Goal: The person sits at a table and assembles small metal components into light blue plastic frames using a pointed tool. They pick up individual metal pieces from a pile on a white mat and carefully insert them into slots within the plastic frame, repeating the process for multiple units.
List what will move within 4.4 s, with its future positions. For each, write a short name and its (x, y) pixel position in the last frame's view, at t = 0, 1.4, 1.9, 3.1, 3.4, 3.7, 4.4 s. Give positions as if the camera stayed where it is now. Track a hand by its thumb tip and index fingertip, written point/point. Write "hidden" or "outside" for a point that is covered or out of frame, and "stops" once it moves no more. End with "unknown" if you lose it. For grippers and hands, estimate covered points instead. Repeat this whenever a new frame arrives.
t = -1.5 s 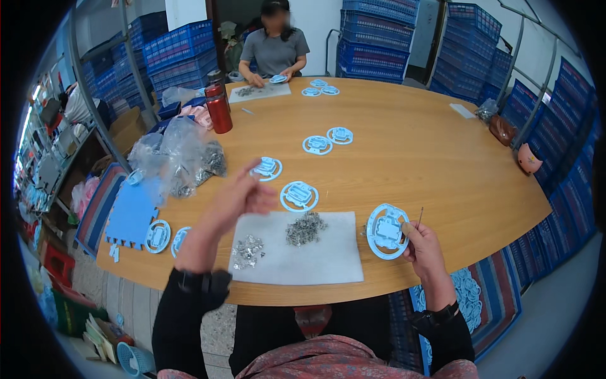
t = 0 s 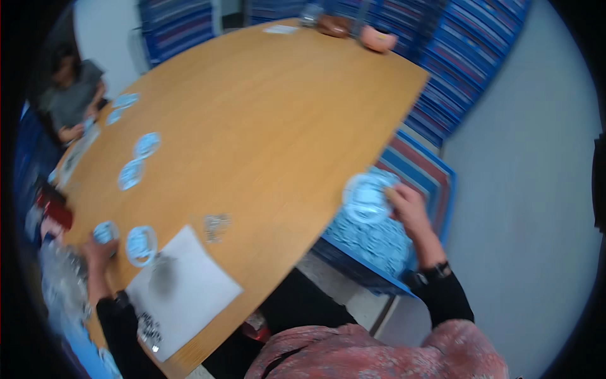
light blue plastic wheel frame: (105, 234) (198, 318) (213, 304) (213, 311) (216, 311) (216, 316) (222, 306)
thin pointed metal tool: hidden (198, 284) (212, 267) hidden hidden (142, 208) (116, 326)
left hand: (116, 240)/(97, 228) (219, 337)/(170, 298) (196, 303)/(202, 290) (194, 303)/(202, 295) (195, 305)/(205, 297) (196, 312)/(203, 302) (200, 303)/(206, 293)
right hand: (387, 190)/(388, 200) (201, 302)/(205, 304) (214, 284)/(218, 289) (197, 267)/(193, 261) (128, 181)/(136, 171) (145, 225)/(149, 210) (118, 325)/(107, 325)

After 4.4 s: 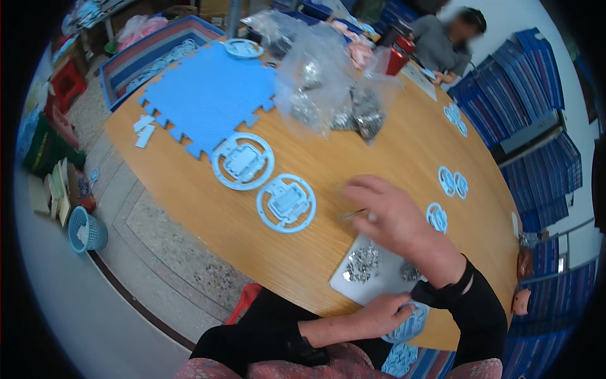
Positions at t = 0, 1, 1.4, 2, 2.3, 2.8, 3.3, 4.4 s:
light blue plastic wheel frame: (405, 321) (403, 326) (401, 326) (387, 322) (380, 324) (387, 325) stops
light blue plastic wheel frame: (243, 161) (390, 172) (402, 185) stops
light blue plastic wheel frame: (287, 203) (407, 191) (423, 200) stops
light blue plastic wheel frame: (437, 219) (437, 219) (446, 229) (441, 227) stops
thin pointed metal tool: (357, 214) hidden hidden (447, 296) (425, 303) (444, 265) hidden (436, 291)
left hand: (411, 308)/(410, 305) (408, 313)/(410, 311) (403, 311)/(407, 310) (393, 301)/(397, 294) (388, 301)/(391, 295) (393, 304)/(398, 302) (391, 306)/(398, 304) (406, 299)/(403, 304)
right hand: (358, 217)/(345, 193) (405, 197)/(395, 190) (455, 239)/(455, 228) (440, 296)/(443, 286) (423, 308)/(428, 294) (441, 269)/(440, 258) (433, 277)/(430, 267) (426, 298)/(425, 296)

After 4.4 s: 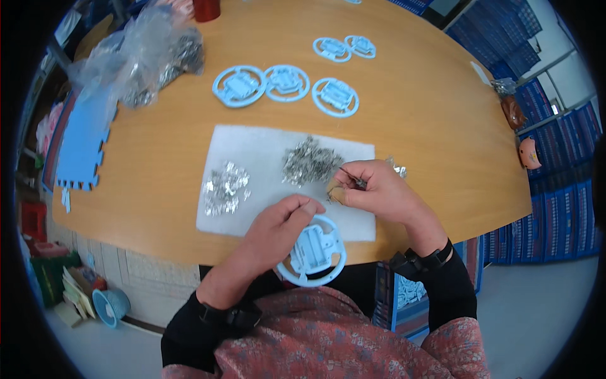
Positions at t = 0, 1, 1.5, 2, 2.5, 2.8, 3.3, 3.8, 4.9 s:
light blue plastic wheel frame: (312, 250) (318, 243) (312, 226) (316, 195) (319, 186) (314, 190) (307, 222) (308, 216) (318, 221)
thin pointed metal tool: (353, 178) (355, 186) (379, 182) (369, 196) (375, 190) (385, 189) (360, 208) (375, 200) (376, 212)
small metal spring contact: (329, 196) (321, 193) (352, 203) (342, 216) (346, 206) (355, 206) (332, 205) (341, 207) (343, 207)
left hand: (311, 207)/(318, 213) (311, 191)/(327, 204) (294, 194)/(313, 188) (288, 181)/(290, 151) (299, 193)/(297, 160) (291, 178)/(297, 159) (300, 190)/(303, 189) (294, 185)/(301, 184) (319, 213)/(314, 189)
right hand: (340, 195)/(344, 191) (335, 196)/(331, 193) (358, 202)/(358, 204) (347, 214)/(344, 220) (351, 206)/(346, 209) (358, 205)/(352, 205) (344, 215)/(344, 203) (353, 214)/(352, 207) (357, 217)/(357, 205)

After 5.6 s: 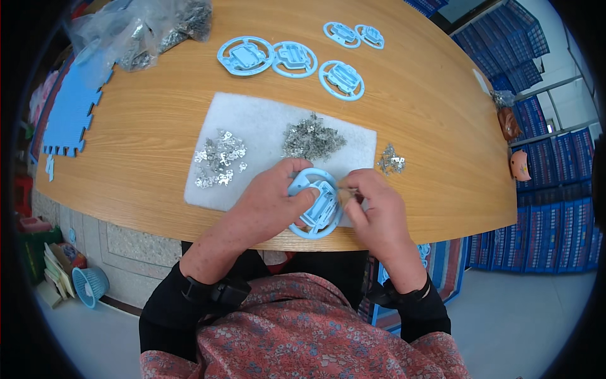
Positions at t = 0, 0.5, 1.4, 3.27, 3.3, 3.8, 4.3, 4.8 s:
light blue plastic wheel frame: (313, 204) (316, 205) (284, 205) (286, 214) stops
thin pointed metal tool: (357, 196) (372, 188) (341, 194) (314, 198) (313, 198) (323, 218) (304, 198) (301, 199)
left hand: (317, 192)/(309, 172) (309, 197)/(310, 165) (283, 179)/(311, 178) (279, 183)/(282, 178) (279, 183)/(282, 178) (279, 180)/(283, 178) (279, 181)/(284, 181) (277, 181)/(283, 183)
right hand: (345, 201)/(348, 188) (345, 193)/(337, 195) (306, 196)/(315, 177) (302, 203)/(302, 190) (302, 203)/(301, 189) (308, 218)/(296, 195) (320, 214)/(310, 192) (320, 214)/(305, 195)

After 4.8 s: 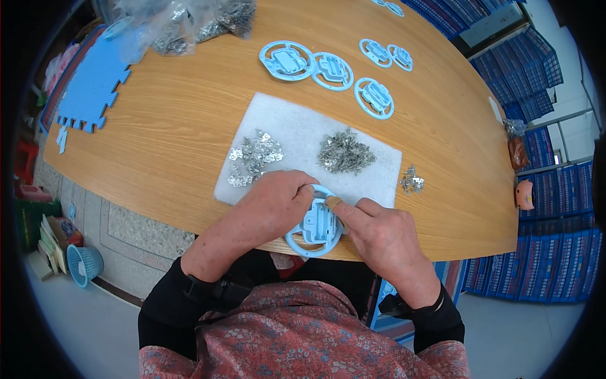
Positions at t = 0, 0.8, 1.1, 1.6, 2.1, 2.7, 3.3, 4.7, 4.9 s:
light blue plastic wheel frame: (314, 222) (316, 221) (335, 238) (347, 236) (313, 215) (303, 204) (352, 235) (329, 219) (333, 219)
thin pointed metal tool: (331, 208) (343, 207) (366, 202) (374, 199) (358, 196) (354, 250) (383, 225) (409, 200) (415, 213)
small flat metal contact: hidden hidden hidden hidden hidden hidden hidden (403, 189) (398, 201)
left hand: (310, 188)/(313, 191) (307, 189)/(315, 186) (323, 205)/(335, 199) (329, 219)/(341, 190) (329, 202)/(345, 195) (313, 183)/(343, 171) (353, 217)/(356, 213) (327, 191)/(330, 191) (335, 192)/(339, 191)
right hand: (347, 224)/(337, 206) (351, 219)/(347, 199) (364, 218)/(351, 215) (374, 214)/(361, 213) (342, 217)/(343, 212) (329, 254)/(344, 230) (378, 235)/(373, 221) (406, 202)/(410, 193) (404, 212)/(409, 204)

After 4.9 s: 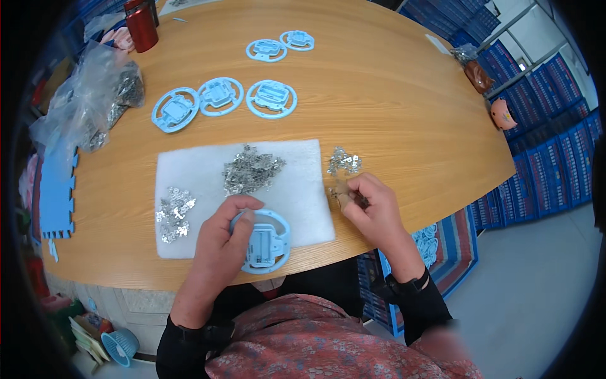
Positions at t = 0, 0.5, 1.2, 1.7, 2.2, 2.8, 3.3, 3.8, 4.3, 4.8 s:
light blue plastic wheel frame: (259, 241) (274, 245) (270, 243) (271, 244) (270, 243) (271, 240) (271, 241) (271, 241) (269, 238) (308, 221)
thin pointed metal tool: (356, 197) (322, 223) (290, 225) (297, 221) (309, 222) (283, 225) (287, 229) (270, 222) (274, 219) (341, 168)
small flat metal contact: (332, 192) (286, 222) (275, 225) (278, 220) hidden hidden hidden hidden hidden hidden
left hand: (250, 215)/(257, 211) (276, 221)/(272, 223) (259, 214)/(268, 207) (269, 227)/(270, 208) (269, 225)/(270, 211) (260, 222)/(268, 206) (255, 217)/(267, 204) (252, 217)/(265, 206) (267, 223)/(269, 205) (299, 206)/(290, 182)
right hand: (344, 201)/(345, 191) (303, 232)/(300, 215) (292, 236)/(292, 222) (292, 232)/(290, 218) (298, 230)/(293, 210) (301, 238)/(286, 222) (304, 236)/(288, 223) (303, 231)/(295, 225) (302, 228)/(292, 218) (338, 180)/(328, 170)

